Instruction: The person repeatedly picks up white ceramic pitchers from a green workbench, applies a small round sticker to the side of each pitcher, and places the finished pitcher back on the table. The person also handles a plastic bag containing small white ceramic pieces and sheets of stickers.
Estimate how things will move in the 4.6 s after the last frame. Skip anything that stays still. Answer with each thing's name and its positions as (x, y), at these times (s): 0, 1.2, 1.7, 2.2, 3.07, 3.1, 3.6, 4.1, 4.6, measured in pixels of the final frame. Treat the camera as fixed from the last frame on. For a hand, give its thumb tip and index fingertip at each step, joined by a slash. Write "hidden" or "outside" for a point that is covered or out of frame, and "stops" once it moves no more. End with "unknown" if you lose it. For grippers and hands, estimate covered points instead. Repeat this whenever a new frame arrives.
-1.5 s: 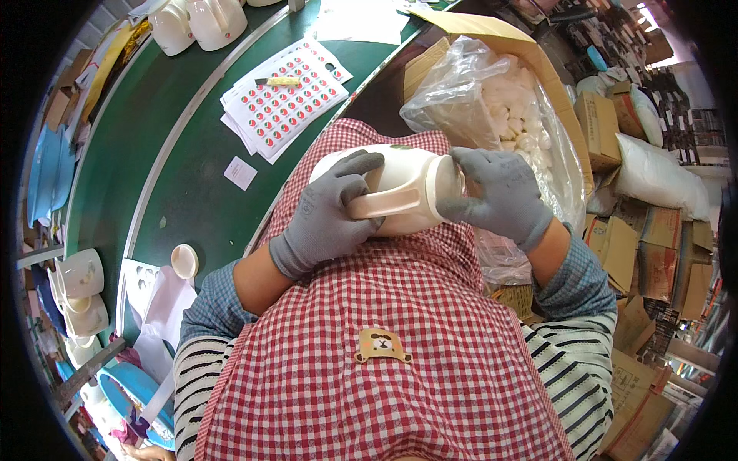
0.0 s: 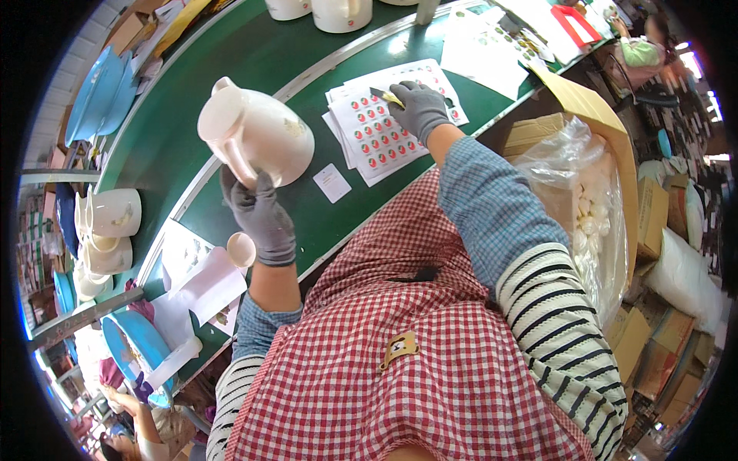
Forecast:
white pitcher: (263, 136) (266, 141) (266, 141) (266, 141) (417, 234) (424, 236) (430, 235) (433, 237) (436, 240)
yellow utility knife: (389, 98) (370, 99) (365, 100) (387, 114) (511, 302) (510, 310) (491, 289) (476, 272) (477, 281)
white screw lid: (223, 115) (240, 128) (240, 128) (240, 128) hidden hidden hidden hidden hidden
round red and green sticker: hidden (360, 110) (361, 111) (385, 119) (488, 248) (485, 254) (449, 261) (445, 263) (428, 265)
left hand: (264, 174)/(250, 163) (384, 153)/(374, 128) (385, 153)/(375, 131) (385, 167)/(382, 145) (402, 168)/(417, 162) (421, 176)/(434, 171) (444, 190)/(464, 170) (458, 178)/(462, 173) (423, 166)/(433, 161)
right hand: (391, 108)/(392, 92) (372, 103)/(382, 100) (360, 106)/(377, 103) (388, 119)/(405, 129) (497, 236)/(496, 247) (493, 246)/(493, 256) (456, 263)/(469, 268) (451, 262)/(482, 258) (445, 280)/(478, 228)

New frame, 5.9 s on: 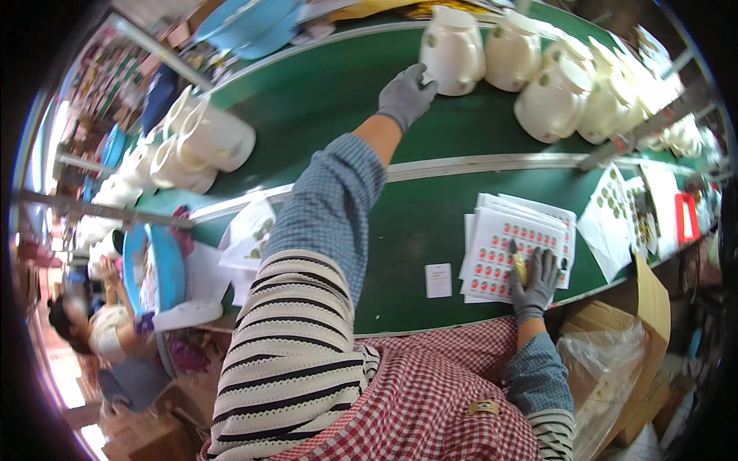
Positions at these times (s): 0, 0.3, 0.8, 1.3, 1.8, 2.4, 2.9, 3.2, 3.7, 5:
white pitcher: (452, 55) (465, 69) stops
white pitcher: (219, 138) (219, 138) (216, 162) (547, 367) (549, 413) (530, 397) (528, 410) (515, 412) (511, 406) (510, 396)
white screw lid: (454, 17) (462, 33) stops
white screw lid: hidden hidden hidden hidden hidden (556, 424) outside outside (535, 457) (539, 434)
left hand: (425, 84)/(410, 69) (211, 146)/(182, 137) (209, 140)/(205, 140) (470, 354)/(482, 336) (487, 409)/(512, 393) (486, 388)/(503, 373) (490, 411)/(505, 398) (481, 420)/(501, 410) (483, 419)/(501, 407) (488, 431)/(499, 415)
right hand: (513, 273)/(537, 249) (538, 281)/(562, 261) (602, 428)/(609, 424) (568, 420)/(567, 417) (522, 434)/(523, 435) (545, 427)/(563, 419) (553, 452)/(583, 435) (520, 451)/(572, 428) (513, 440)/(560, 418) (518, 425)/(561, 404)

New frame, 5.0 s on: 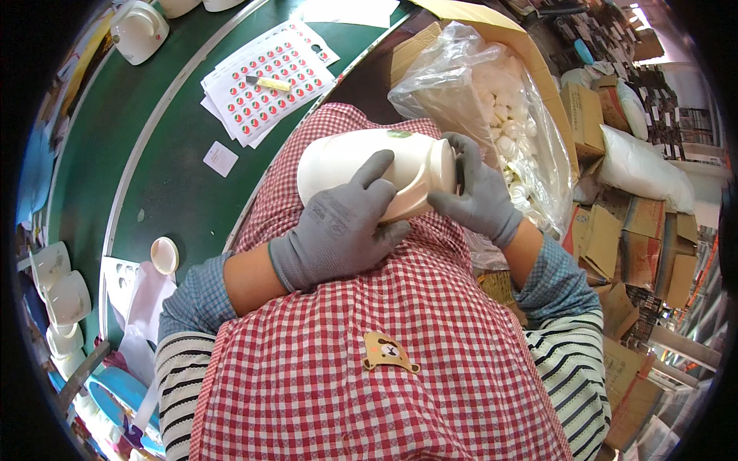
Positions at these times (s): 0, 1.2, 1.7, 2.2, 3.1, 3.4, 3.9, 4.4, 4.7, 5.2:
white pitcher: (369, 173) (153, 143) (148, 153) (148, 153) (148, 153) (148, 153) (243, 162) (326, 176) stops
yellow utility knife: (269, 83) (265, 84) (267, 69) (256, 81) (245, 84) (268, 97) (368, 161) stops
white screw lid: (446, 168) (121, 129) (116, 145) (116, 145) (116, 145) (116, 145) (191, 89) hidden hidden hidden
round red and green sticker: hidden hidden (246, 80) (246, 80) (243, 96) (299, 86) (348, 135) (357, 193) (348, 194) (346, 193)
left hand: (396, 228)/(381, 201) (165, 174)/(162, 173) (229, 204)/(216, 190) (272, 127)/(261, 106) (271, 127)/(262, 108) (217, 209)/(195, 201) (188, 114)/(211, 111) (321, 107)/(327, 100) (324, 96)/(332, 99) (313, 91)/(326, 97)
right hand: (430, 195)/(453, 136) (282, 90)/(290, 70) (275, 75)/(282, 73) (260, 83)/(272, 79) (243, 93)/(265, 86) (300, 82)/(316, 92) (352, 128)/(367, 142) (365, 184)/(384, 192) (360, 189)/(386, 186) (351, 185)/(387, 154)

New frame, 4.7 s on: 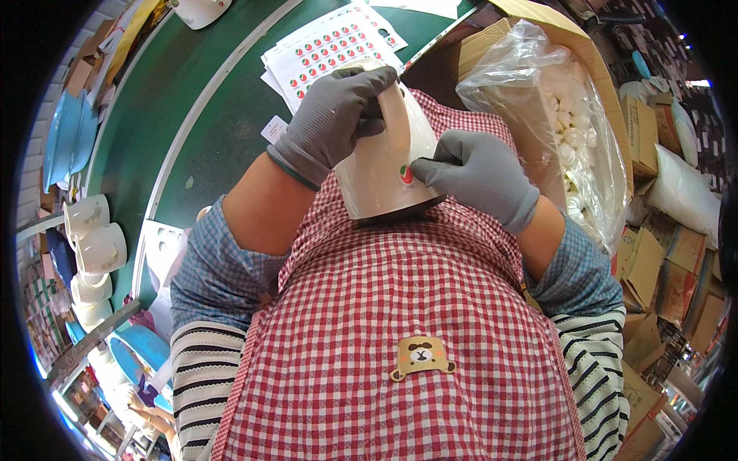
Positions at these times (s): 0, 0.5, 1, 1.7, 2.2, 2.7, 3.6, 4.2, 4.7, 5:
white pitcher: (384, 153) (383, 152) (256, 53) outside outside stops
white pitcher: (101, 250) (101, 250) (101, 250) (101, 250) (93, 251) (111, 246) (364, 124) (389, 134) (422, 148) (438, 161)
yellow utility knife: (437, 142) (435, 142) (359, 58) (341, 82) (340, 71) stops
white screw lid: hidden hidden (192, 26) outside outside stops
white screw lid: hidden hidden hidden hidden hidden hidden (562, 181) (581, 158) (500, 129) (506, 154)
round red and green sticker: (406, 175) (403, 174) (288, 78) hidden hidden hidden hidden hidden hidden hidden
left hand: (388, 75)/(395, 80) (377, 69)/(389, 77) (237, 37)/(246, 34) outside (94, 219)/(77, 232) (102, 252)/(87, 250) (288, 117)/(285, 103) (333, 133)/(322, 126) (390, 161)/(372, 152) (408, 175)/(390, 163)
right hand: (418, 171)/(443, 172) (410, 166)/(447, 140) (354, 76)/(362, 44) (339, 89)/(344, 56) (364, 60)/(368, 29) (564, 151)/(573, 137) (549, 182)/(551, 175) (562, 159)/(578, 145) (470, 185)/(504, 127) (495, 189)/(488, 104)

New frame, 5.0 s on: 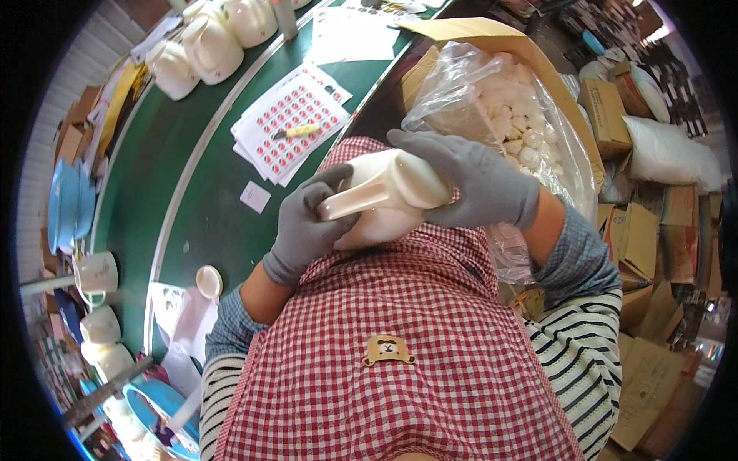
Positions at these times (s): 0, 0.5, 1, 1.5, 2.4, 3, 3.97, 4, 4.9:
white pitcher: (381, 198) (376, 196) (379, 196) (381, 201) (198, 171) (187, 182) stops
yellow utility knife: (296, 131) (296, 131) (296, 131) (296, 131) (296, 131) (295, 109) (278, 117) (278, 118) (341, 148)
white screw lid: (420, 180) (418, 183) (419, 183) (429, 184) (158, 153) (163, 178) stops
round red and green sticker: hidden hidden hidden hidden hidden hidden (270, 128) (270, 128) (326, 133)
left hand: (355, 215)/(340, 208) (364, 212)/(344, 209) (372, 213)/(352, 207) (374, 216)/(354, 210) (195, 214)/(189, 198) (240, 221)/(226, 216) (305, 152)/(289, 135) unknown
right hand: (430, 211)/(402, 141) (446, 211)/(393, 163) (436, 222)/(418, 139) (433, 209)/(430, 140) (318, 125)/(321, 110) (297, 113)/(297, 109) (272, 119)/(281, 113) (271, 120)/(281, 113) (329, 128)/(340, 139)

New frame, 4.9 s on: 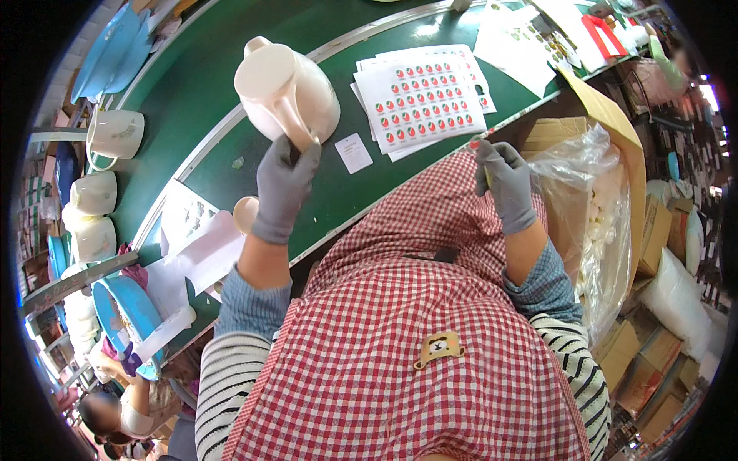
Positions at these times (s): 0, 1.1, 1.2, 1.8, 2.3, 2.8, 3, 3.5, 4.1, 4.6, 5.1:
white pitcher: (289, 96) (480, 236) (481, 235) (482, 236) (435, 145) outside outside outside stops
yellow utility knife: (485, 171) hidden hidden (527, 244) (501, 152) (417, 114) (418, 119) (411, 110) (433, 106) stops
white screw lid: (264, 71) hidden hidden hidden (420, 69) outside outside outside outside outside hidden
round red and green sticker: (475, 143) (480, 257) (478, 255) (481, 259) (431, 188) hidden hidden hidden hidden hidden hidden
left hand: (310, 145)/(302, 138) (514, 169)/(499, 164) (514, 169)/(499, 164) (510, 168)/(499, 166) (393, 84)/(405, 83) outside outside (340, 5)/outside (410, 217)/(421, 203) (424, 219)/(434, 204) (149, 142)/(141, 142)
right hand: (483, 142)/(483, 156) (491, 257)/(494, 267) (490, 257)/(493, 263) (496, 249)/(518, 251) (484, 160)/(498, 136) (411, 135)/(425, 97) (412, 140)/(425, 103) (404, 131)/(422, 91) (559, 239)/(568, 227) (551, 226)/(554, 223) (578, 257)/(587, 234)

